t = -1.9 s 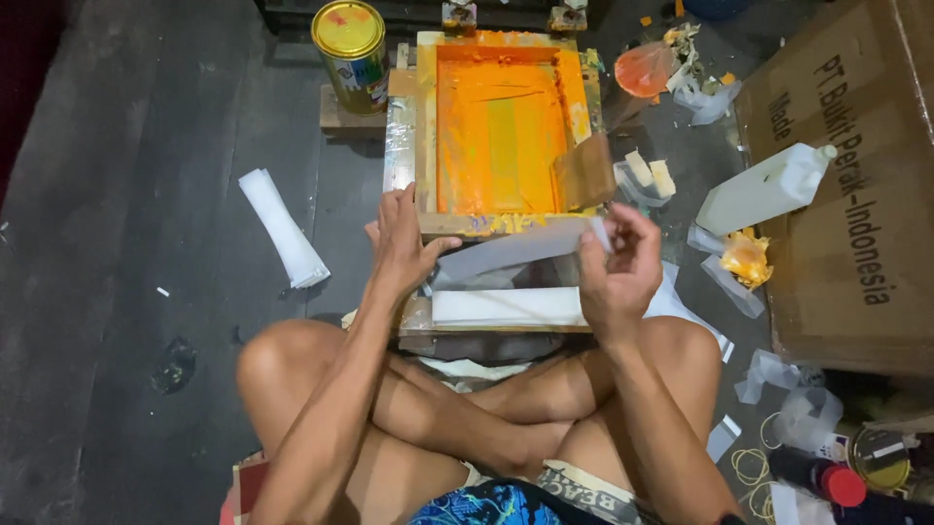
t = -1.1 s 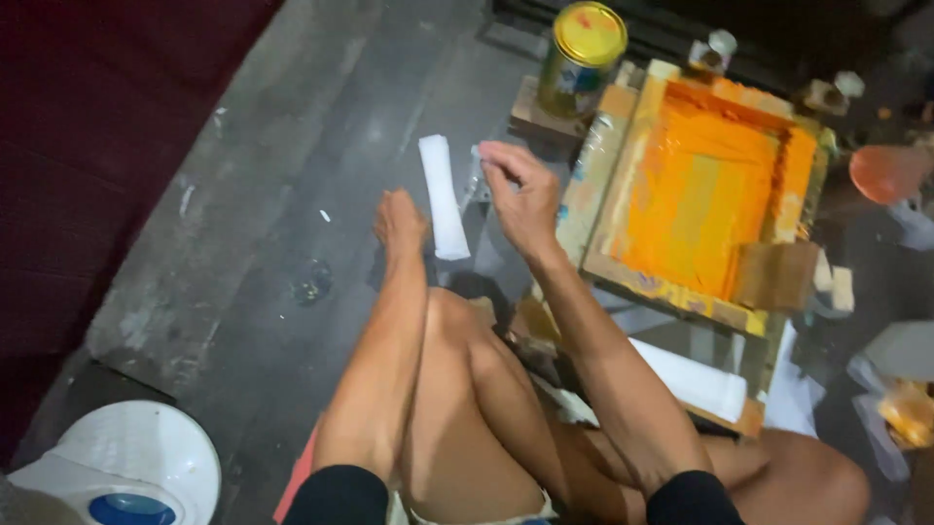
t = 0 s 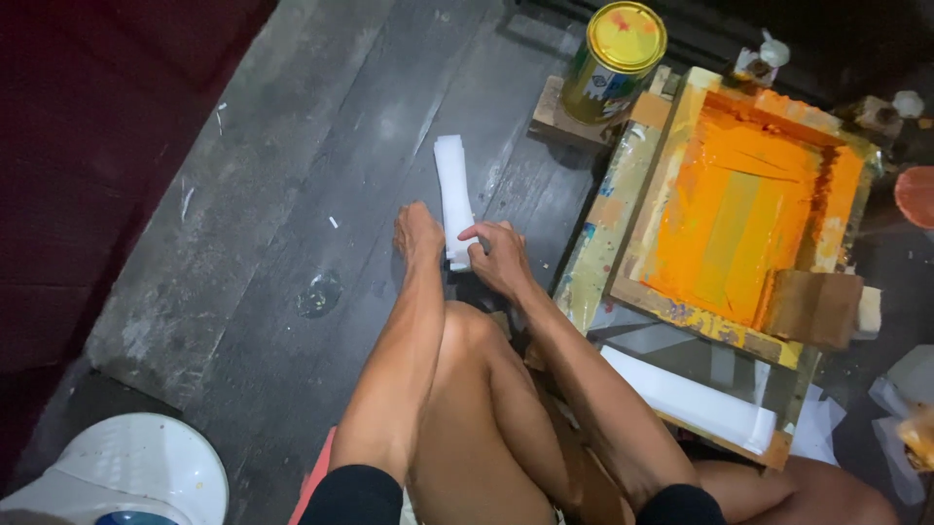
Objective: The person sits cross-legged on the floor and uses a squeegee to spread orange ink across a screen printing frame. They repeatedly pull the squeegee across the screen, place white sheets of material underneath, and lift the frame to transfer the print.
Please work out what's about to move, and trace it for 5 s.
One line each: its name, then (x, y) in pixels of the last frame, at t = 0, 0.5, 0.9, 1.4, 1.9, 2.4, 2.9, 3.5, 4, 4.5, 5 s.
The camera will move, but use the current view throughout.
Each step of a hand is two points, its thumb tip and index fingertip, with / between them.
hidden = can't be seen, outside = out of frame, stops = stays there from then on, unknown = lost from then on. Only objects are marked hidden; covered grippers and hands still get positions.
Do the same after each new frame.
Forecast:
left hand: (427, 223)/(426, 219) (648, 249)/(653, 224) (733, 331)/(754, 313) (688, 330)/(705, 283) (704, 313)/(724, 265) (693, 325)/(711, 275) (654, 419)/(671, 380) (672, 410)/(662, 400) (665, 412)/(681, 395) (673, 387)/(675, 387) (688, 395)/(684, 395)
right hand: (474, 248)/(459, 242) (677, 343)/(676, 320) (786, 415)/(792, 387) (892, 390)/(826, 315) (864, 432)/(812, 360) (868, 418)/(820, 347) (806, 426)/(795, 371) (704, 432)/(717, 402) (715, 432)/(722, 429) (736, 432)/(740, 421) (738, 436)/(756, 405)

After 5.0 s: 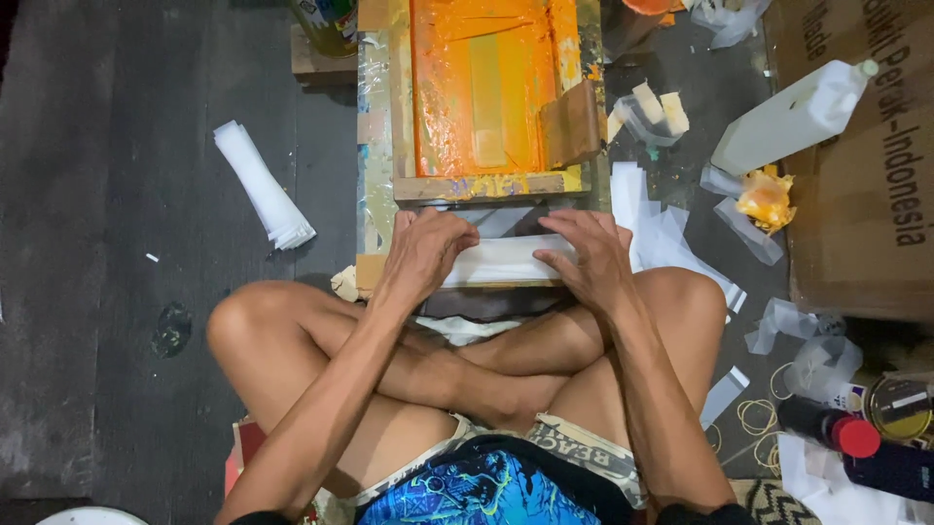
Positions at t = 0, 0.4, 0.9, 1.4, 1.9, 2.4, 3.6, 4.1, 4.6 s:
wooden screen printing frame with orange ink: (486, 85) (486, 85) (486, 85) (496, 80) (491, 45) (493, 24) (485, 73) stops
translucent white strip: (504, 254) (552, 152) (519, 140) (499, 177) (526, 193) (490, 166) (486, 200) (489, 201) hidden
left hand: (478, 241)/(476, 243) (479, 249)/(460, 203) (511, 280)/(524, 240) (434, 209)/(391, 164) (429, 151)/(385, 106) (422, 122)/(376, 77) (430, 197)/(398, 161) (427, 190)/(394, 159) (432, 198)/(398, 165)
right hand: (536, 254)/(539, 222) (615, 197)/(608, 187) (571, 190)/(565, 174) (562, 209)/(554, 198) (560, 207)/(559, 190) (484, 247)/(482, 222) (509, 228)/(496, 216) (492, 239)/(484, 222) (510, 236)/(496, 214)

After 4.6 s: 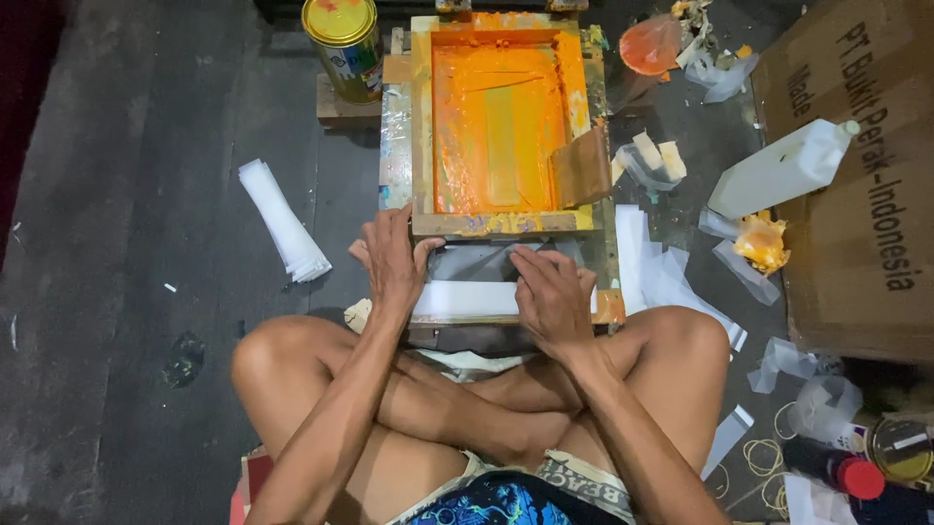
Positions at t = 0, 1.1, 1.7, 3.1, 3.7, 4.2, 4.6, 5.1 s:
wooden squeegee: (579, 168) (579, 168) (579, 168) (576, 164) (567, 166) (535, 119) (503, 104) (513, 203)
left hand: (448, 237)/(416, 205) (464, 170)/(452, 124) (433, 156)/(415, 131) (442, 179)/(419, 161) (442, 181)/(409, 162) (435, 146)/(412, 138) (429, 128)/(413, 124) (432, 155)/(409, 145)
right hand: (523, 276)/(509, 254) (548, 243)/(549, 201) (601, 201)/(631, 168) (571, 171)/(573, 183) (558, 171)/(566, 182) (535, 141)/(541, 126) (508, 125)/(498, 109) (522, 208)/(515, 192)

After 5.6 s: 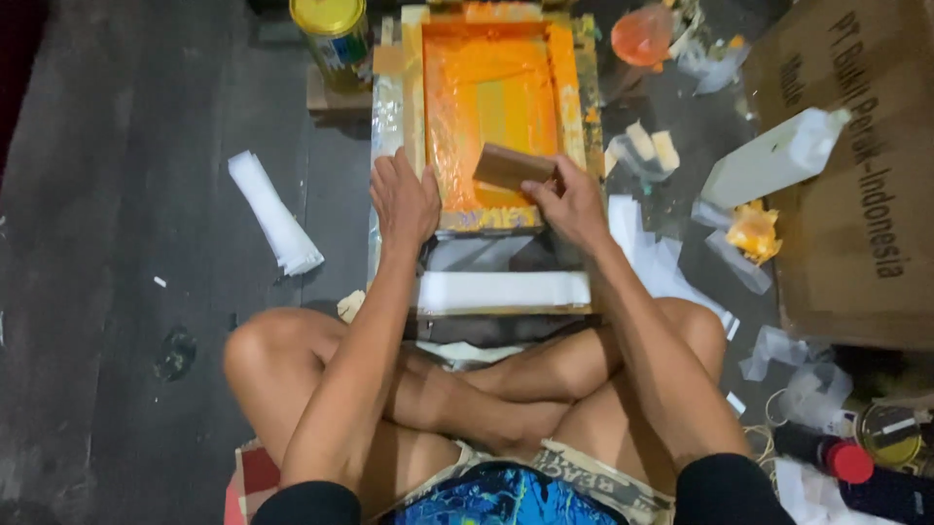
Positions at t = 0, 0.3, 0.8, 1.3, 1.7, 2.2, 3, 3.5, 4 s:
wooden squeegee: (515, 169) (522, 156) (513, 188) (498, 97) (507, 197) (529, 148) (499, 179) (497, 137) (501, 182)
left hand: (433, 167)/(406, 153) (431, 168)/(406, 146) (431, 152)/(408, 145) (428, 130)/(410, 130) (425, 139)/(407, 134) (433, 166)/(407, 155) (427, 143)/(405, 139) (423, 132)/(410, 128) (429, 142)/(408, 137)
right hand: (525, 188)/(534, 173) (535, 175)/(541, 157) (526, 202)/(532, 176) (501, 111)/(510, 85) (513, 202)/(523, 188) (528, 159)/(541, 149) (509, 192)/(509, 164) (509, 144)/(507, 129) (509, 188)/(510, 165)

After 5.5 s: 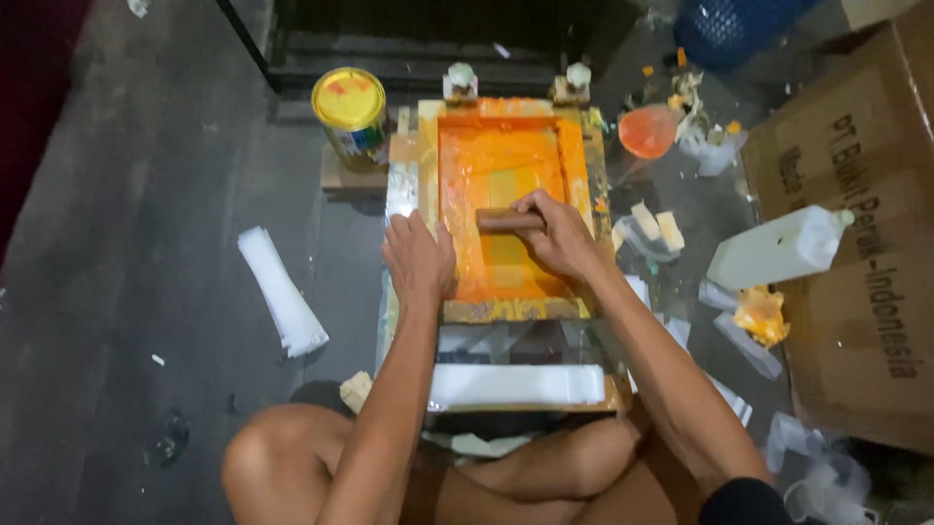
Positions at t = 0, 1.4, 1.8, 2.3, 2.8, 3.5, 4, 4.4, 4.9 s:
wooden squeegee: (511, 222) (519, 297) (513, 209) (513, 267) (510, 223) (518, 298) (514, 173) (517, 299) (520, 282)
right hand: (524, 228)/(525, 212) (533, 305)/(527, 286) (518, 226)/(522, 197) (521, 276)/(524, 259) (519, 238)/(519, 213) (530, 308)/(531, 286) (519, 186)/(525, 163) (536, 300)/(511, 289) (557, 267)/(526, 266)

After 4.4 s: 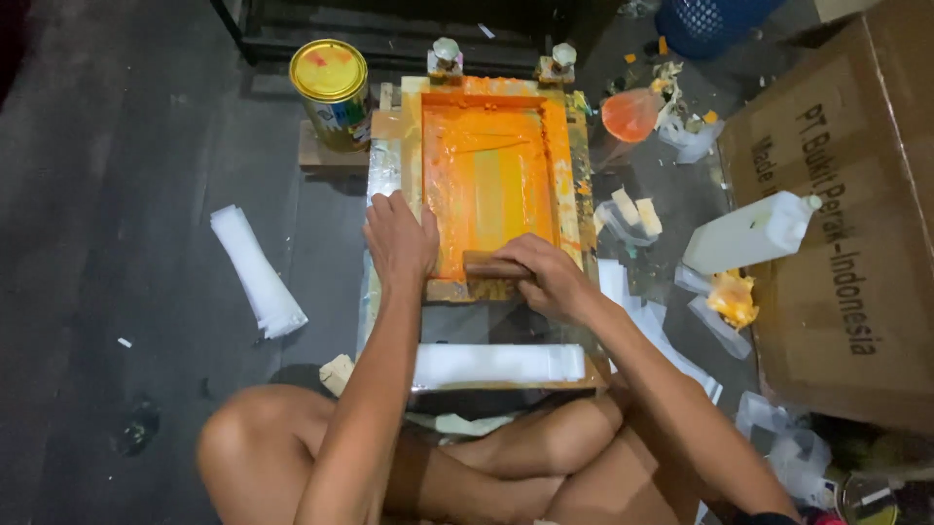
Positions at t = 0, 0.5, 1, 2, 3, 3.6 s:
wooden squeegee: (501, 267) (503, 251) (504, 215) (493, 263) (493, 255) (494, 159)
right hand: (520, 268)/(495, 257) (540, 235)/(509, 235) (508, 234)/(492, 178) (516, 275)/(504, 263) (512, 257)/(495, 246) (506, 173)/(509, 152)

